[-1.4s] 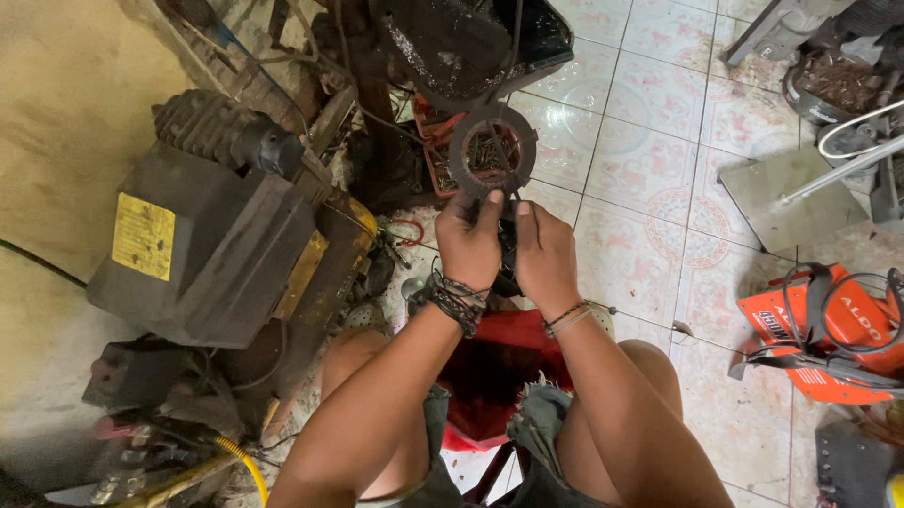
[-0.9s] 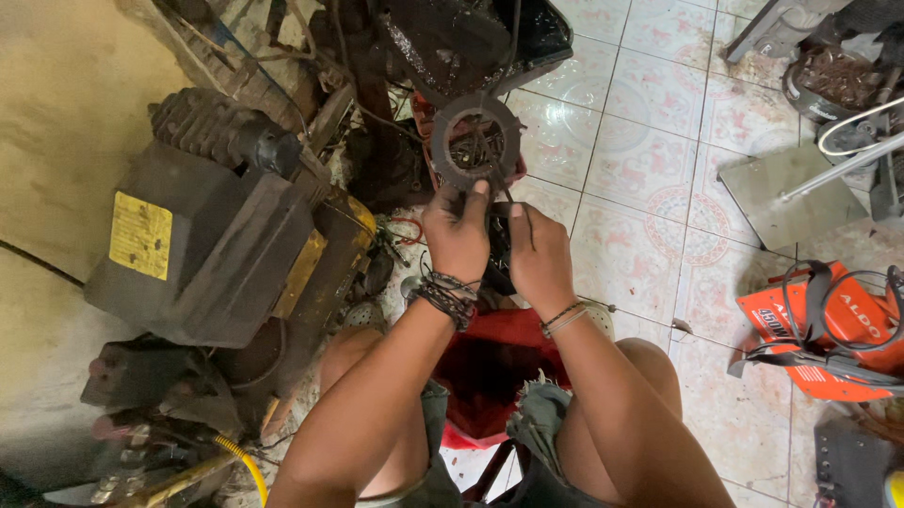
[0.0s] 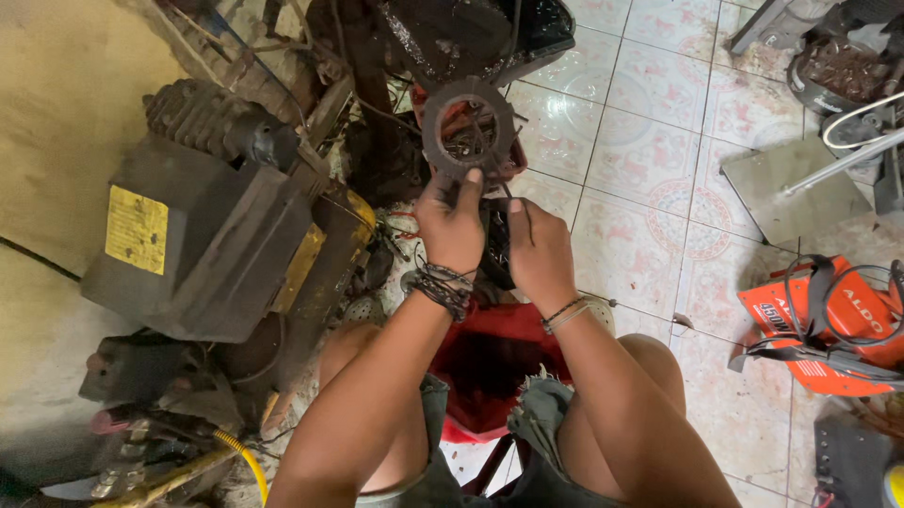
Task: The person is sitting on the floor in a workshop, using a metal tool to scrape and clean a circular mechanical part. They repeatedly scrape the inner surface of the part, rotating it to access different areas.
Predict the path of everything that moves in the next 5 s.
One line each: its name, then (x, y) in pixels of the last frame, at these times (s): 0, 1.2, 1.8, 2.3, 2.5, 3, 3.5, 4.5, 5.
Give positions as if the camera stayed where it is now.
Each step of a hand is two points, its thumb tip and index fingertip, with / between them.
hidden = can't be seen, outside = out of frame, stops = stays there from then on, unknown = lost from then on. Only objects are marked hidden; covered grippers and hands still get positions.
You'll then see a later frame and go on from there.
dark ring-shaped clutch plate: (468, 127) (475, 134) (472, 132) (471, 133) (485, 138) (473, 134) (481, 138) (487, 140) (476, 137)
left hand: (470, 172)/(475, 165) (472, 176)/(478, 169) (470, 173)/(471, 160) (467, 175)/(471, 161) (483, 182)/(484, 169) (472, 178)/(477, 173) (481, 180)/(484, 172) (483, 181)/(493, 183) (473, 180)/(485, 186)

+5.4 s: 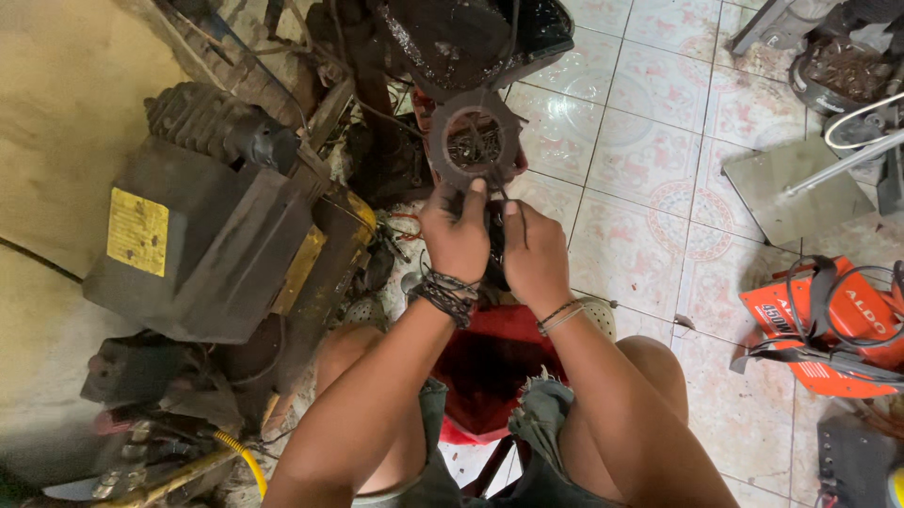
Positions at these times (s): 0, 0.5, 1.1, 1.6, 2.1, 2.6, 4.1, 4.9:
dark ring-shaped clutch plate: (473, 140) (476, 142) (492, 147) (468, 135) (492, 150) (504, 155) stops
left hand: (470, 182)/(480, 186) (477, 181)/(484, 181) (483, 183)/(493, 184) (463, 176)/(473, 176) (484, 186)/(494, 180) (496, 194)/(501, 192) stops

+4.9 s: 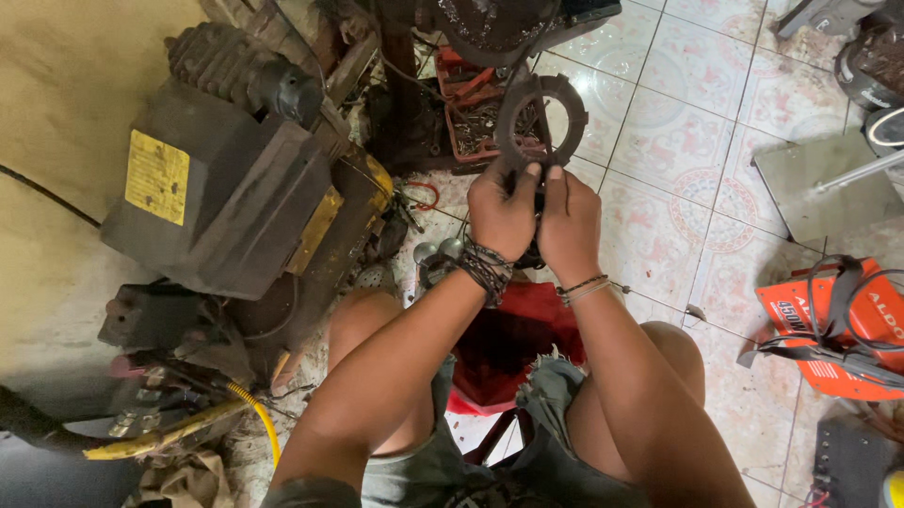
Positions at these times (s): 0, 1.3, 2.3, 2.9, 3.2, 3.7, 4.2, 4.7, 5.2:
dark ring-shaped clutch plate: (541, 124) (496, 75) (476, 79) (529, 110) (533, 122) (543, 124) (499, 98) (469, 79) (507, 90)
thin metal file: (548, 151) (548, 156) (522, 165) (544, 158) (543, 154) (548, 153) (526, 166) (536, 159) (542, 157)
left hand: (525, 160)/(532, 157) (479, 113)/(493, 118) (474, 120)/(482, 121) (520, 150)/(524, 146) (521, 158)/(528, 156) (528, 164)/(533, 161) (495, 144)/(497, 143) (465, 121)/(471, 119) (493, 132)/(502, 126)
right hand: (567, 169)/(540, 202) (570, 178)/(543, 212) (542, 184)/(525, 219) (559, 175)/(538, 207) (559, 172)/(532, 210) (562, 171)/(537, 205) (544, 178)/(522, 219) (557, 179)/(529, 210) (560, 180)/(534, 204)

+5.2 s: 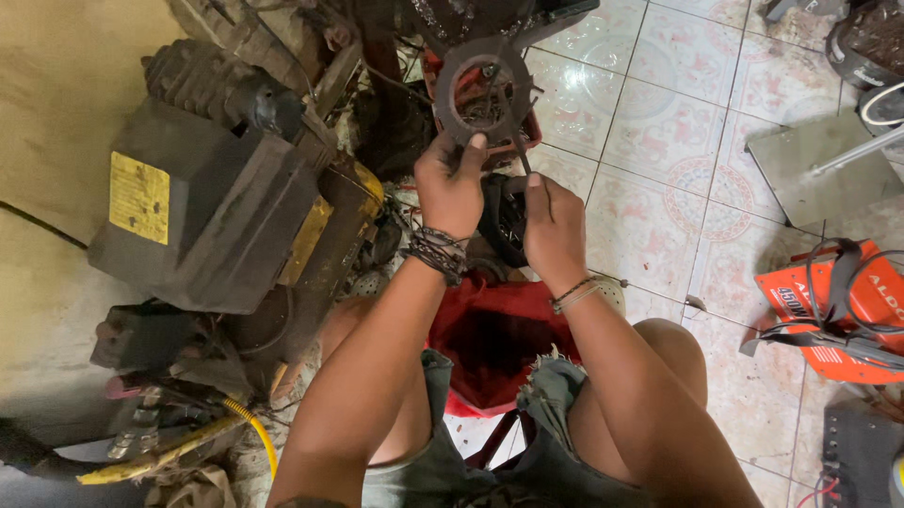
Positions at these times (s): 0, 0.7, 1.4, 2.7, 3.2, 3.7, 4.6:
dark ring-shaped clutch plate: (483, 93) (489, 98) (483, 102) (429, 80) (477, 93) (458, 93) (512, 126)
thin metal file: (524, 158) (513, 164) (511, 167) (506, 166) (516, 160) (502, 169) (523, 163)
left hand: (472, 136)/(481, 129) (479, 141)/(488, 139) (474, 143)/(482, 133) (433, 129)/(436, 121) (468, 138)/(474, 129) (454, 138)/(458, 130) (499, 164)/(506, 163)
right hand: (543, 180)/(519, 205) (532, 181)/(516, 217) (530, 183)/(515, 221) (527, 180)/(507, 222) (539, 179)/(513, 212) (524, 183)/(506, 221) (536, 179)/(518, 211)

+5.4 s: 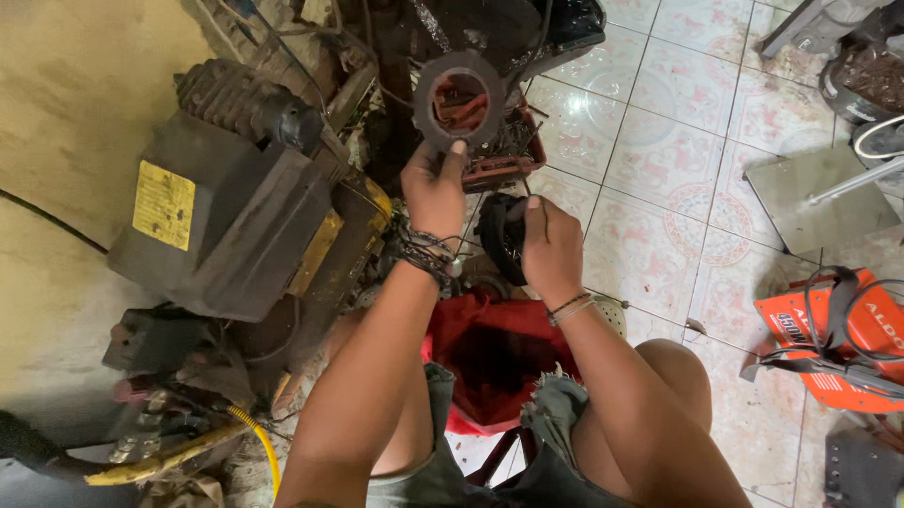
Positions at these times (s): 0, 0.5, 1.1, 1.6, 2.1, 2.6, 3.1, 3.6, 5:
dark ring-shaped clutch plate: (459, 102) (488, 111) (479, 111) (482, 110) (504, 123) (509, 127) stops
left hand: (452, 142)/(463, 150) (476, 143)/(488, 149) (470, 150)/(479, 152) (478, 146)/(481, 146) (496, 160)/(505, 161) (501, 163)/(506, 163) stops
right hand: (542, 199)/(514, 222) (549, 198)/(519, 214) (537, 204)/(511, 227) (535, 202)/(515, 229) (557, 200)/(527, 219) (556, 196)/(528, 226) (554, 194)/(527, 232) stops

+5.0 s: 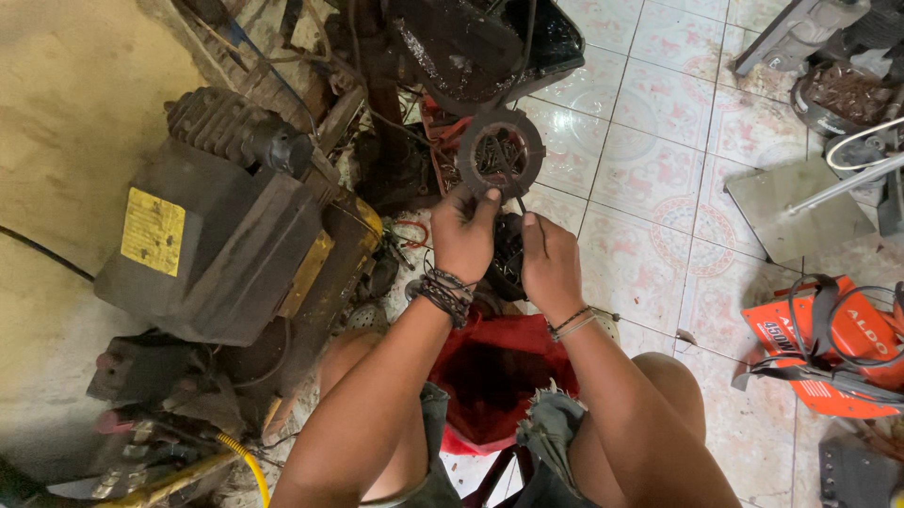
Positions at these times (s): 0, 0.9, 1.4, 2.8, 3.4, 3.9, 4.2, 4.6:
dark ring-shaped clutch plate: (500, 154) (507, 159) (489, 148) (481, 147) (480, 145) (480, 146) (481, 144) (503, 158)
left hand: (490, 186)/(498, 185) (496, 190)/(501, 187) (482, 182)/(487, 182) (472, 180)/(479, 179) (470, 178)/(478, 180) (473, 178)/(479, 173) (471, 181)/(480, 179) (489, 190)/(498, 193)
right hand: (541, 215)/(518, 251) (545, 213)/(521, 249) (537, 218)/(517, 255) (529, 219)/(510, 256) (529, 222)/(510, 252) (525, 226)/(512, 255) (526, 225)/(511, 251) (537, 218)/(515, 253)

